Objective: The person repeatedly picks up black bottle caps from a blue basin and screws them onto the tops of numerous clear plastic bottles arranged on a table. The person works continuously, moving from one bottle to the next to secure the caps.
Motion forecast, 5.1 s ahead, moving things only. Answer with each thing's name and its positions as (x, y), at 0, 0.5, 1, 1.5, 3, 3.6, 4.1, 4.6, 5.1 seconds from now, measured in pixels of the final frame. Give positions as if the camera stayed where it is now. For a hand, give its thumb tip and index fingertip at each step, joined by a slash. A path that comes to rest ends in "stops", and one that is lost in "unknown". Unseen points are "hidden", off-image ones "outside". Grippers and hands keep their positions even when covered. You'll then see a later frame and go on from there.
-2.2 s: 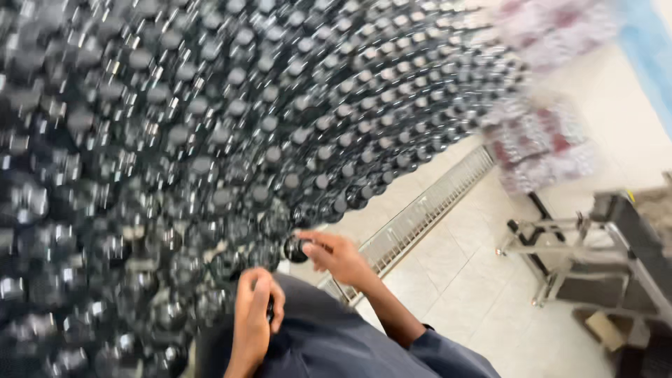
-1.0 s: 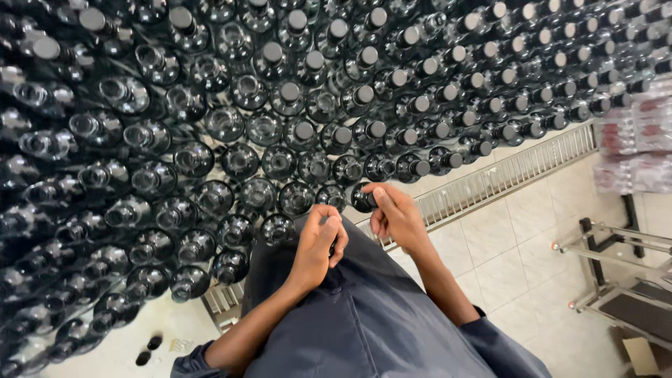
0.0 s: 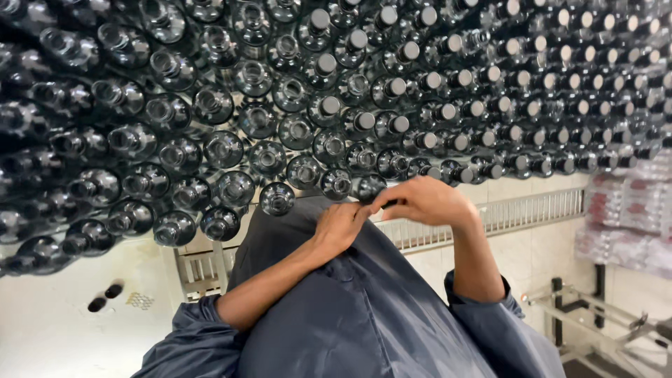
black bottle cap: (386, 203) (381, 189) (382, 190) (382, 190) hidden (383, 189) stops
left hand: (370, 205)/(359, 225) (374, 202)/(360, 222) (374, 202)/(365, 221) (375, 202)/(364, 223) (344, 206)/(328, 167) (333, 203)/(336, 172) (328, 202)/(338, 173) (335, 201)/(338, 171) (329, 232)/(337, 209)
right hand: (377, 216)/(372, 209) (389, 188)/(371, 183) (389, 186)/(373, 181) (384, 185)/(375, 178) (355, 185)/(361, 177) (362, 186)/(352, 174) (363, 187)/(351, 176) (361, 185)/(350, 176) (328, 256)/(337, 224)

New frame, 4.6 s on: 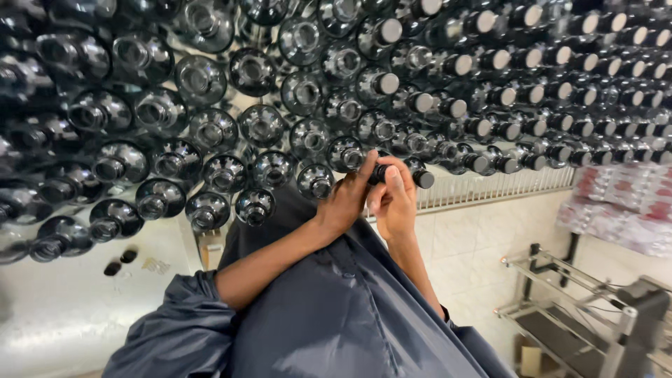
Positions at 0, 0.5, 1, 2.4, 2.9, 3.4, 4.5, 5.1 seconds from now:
black bottle cap: (380, 173) (391, 191) stops
black bottle cap: hidden (364, 230) (439, 157) hidden (417, 159) stops
handful of black caps: hidden hidden hidden hidden hidden hidden (396, 206) (390, 277)
left hand: (365, 184)/(375, 154) (361, 218)/(368, 192) (388, 256)/(377, 196) outside unknown
right hand: (395, 169)/(383, 158) (359, 241)/(370, 210) (433, 164)/(440, 144) (468, 161)/(468, 150) (469, 210)/(461, 206) (464, 184)/(454, 176) (431, 218)/(453, 187) (474, 186)/(475, 168)

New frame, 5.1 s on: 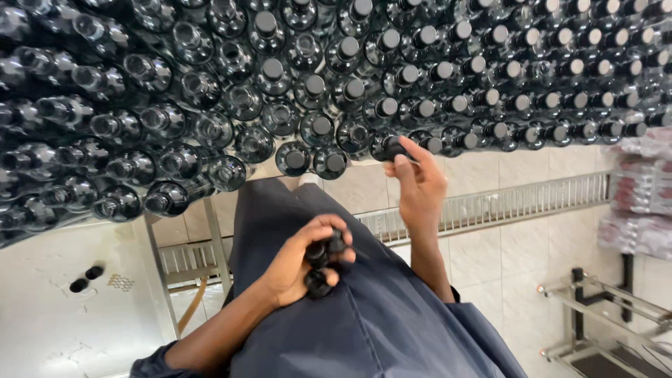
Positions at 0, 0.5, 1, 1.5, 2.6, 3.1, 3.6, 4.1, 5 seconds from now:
handful of black caps: (322, 260) (269, 255) (220, 234) (249, 229) (269, 260) (241, 241) (248, 228) (263, 224) (229, 253)
black bottle cap: (395, 148) (368, 135) (366, 140) (364, 144) (361, 139) (361, 139) (361, 139) (361, 139) hidden
black bottle cap: hidden hidden hidden hidden (327, 37) (317, 48) (327, 58) (310, 45) hidden
left hand: (330, 228)/(342, 224) (290, 223)/(301, 226) (239, 205)/(254, 209) (265, 198)/(285, 202) (269, 227)/(280, 223) (241, 209)/(252, 204) (252, 195)/(266, 193) (243, 189)/(268, 185) (227, 204)/(252, 212)
right hand: (403, 159)/(404, 142) (378, 131)/(372, 120) (373, 133)/(370, 131) (378, 135)/(372, 130) (326, 28)/(332, 41) (306, 48)/(315, 44) (316, 63)/(329, 60) (297, 64)/(307, 27) (305, 119)/(296, 97)

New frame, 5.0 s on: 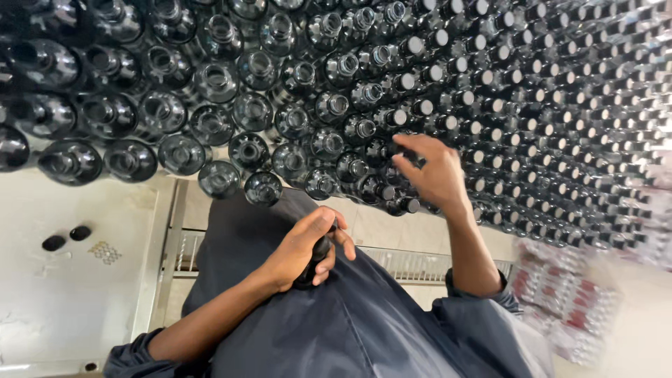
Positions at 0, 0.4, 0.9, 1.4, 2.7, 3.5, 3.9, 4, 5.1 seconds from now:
handful of black caps: (316, 255) (309, 250) (333, 256) (346, 262) (325, 248) (346, 296) (343, 294) (342, 295) (326, 257)
black bottle cap: (405, 153) (396, 154) (393, 150) (391, 149) (394, 155) hidden hidden hidden hidden
black bottle cap: hidden hidden hidden hidden hidden (375, 189) (367, 171) (369, 170) (361, 170)
left hand: (332, 212)/(345, 224) (324, 208)/(337, 219) (342, 215)/(355, 223) (351, 222)/(363, 227) (334, 207)/(346, 215) (367, 257)/(374, 238) (358, 260)/(367, 243) (358, 259)/(367, 242) (316, 212)/(346, 220)
right hand: (394, 159)/(395, 139) (390, 160)/(388, 142) (389, 163)/(388, 146) (388, 162)/(383, 149) (392, 168)/(394, 153) (378, 194)/(370, 182) (372, 167)/(362, 160) (372, 168)/(362, 160) (353, 183)/(350, 163)

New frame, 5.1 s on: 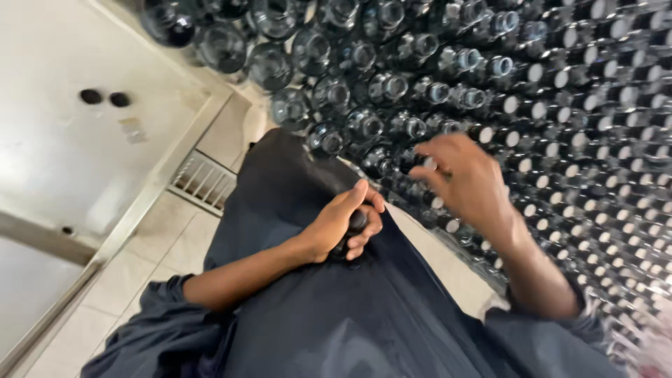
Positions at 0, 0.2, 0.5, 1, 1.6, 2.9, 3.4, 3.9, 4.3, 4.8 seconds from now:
handful of black caps: (352, 229) (356, 245) hidden hidden hidden hidden hidden hidden hidden hidden
black bottle cap: hidden (363, 237) (397, 181) (387, 165) (381, 168) (389, 165) stops
black bottle cap: hidden hidden hidden hidden hidden (416, 134) (411, 129) (393, 124) (403, 127) (419, 131)
left hand: (365, 182)/(385, 203) (363, 194)/(385, 214) (360, 205)/(359, 198) (361, 175)/(365, 140) (347, 209)/(366, 167) (320, 204)/(311, 209) (330, 194)/(321, 201) (319, 197)/(298, 204) (322, 181)/(302, 192) (346, 122)/(356, 131)
right hand: (410, 172)/(416, 152) (357, 254)/(366, 221) (384, 188)/(398, 166) (393, 164)/(388, 150) (389, 166)/(385, 157) (405, 138)/(422, 133) (409, 123)/(416, 117) (390, 122)/(388, 123) (377, 119)/(394, 104) (387, 159)/(409, 142)

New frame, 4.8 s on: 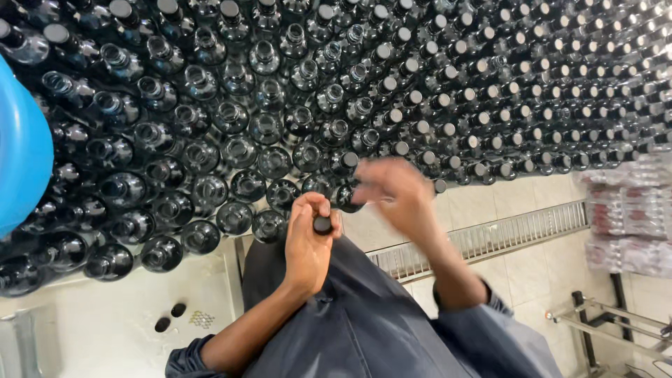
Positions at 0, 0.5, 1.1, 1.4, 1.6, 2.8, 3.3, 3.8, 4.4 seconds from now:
black bottle cap: (322, 224) (317, 241) (336, 227) (353, 211) (352, 202) (377, 108) hidden hidden hidden
left hand: (307, 205)/(319, 201) (304, 220)/(315, 215) (327, 207)/(335, 202) (357, 214)/(350, 195) (362, 211)/(344, 181) outside outside unknown
right hand: (354, 197)/(355, 176) (367, 148)/(370, 129) (370, 149)/(371, 141) (371, 147)/(373, 139) (369, 186)/(359, 153) (375, 102)/(376, 104) (369, 116)/(371, 122) (392, 114)/(394, 105) (328, 158)/(321, 149)

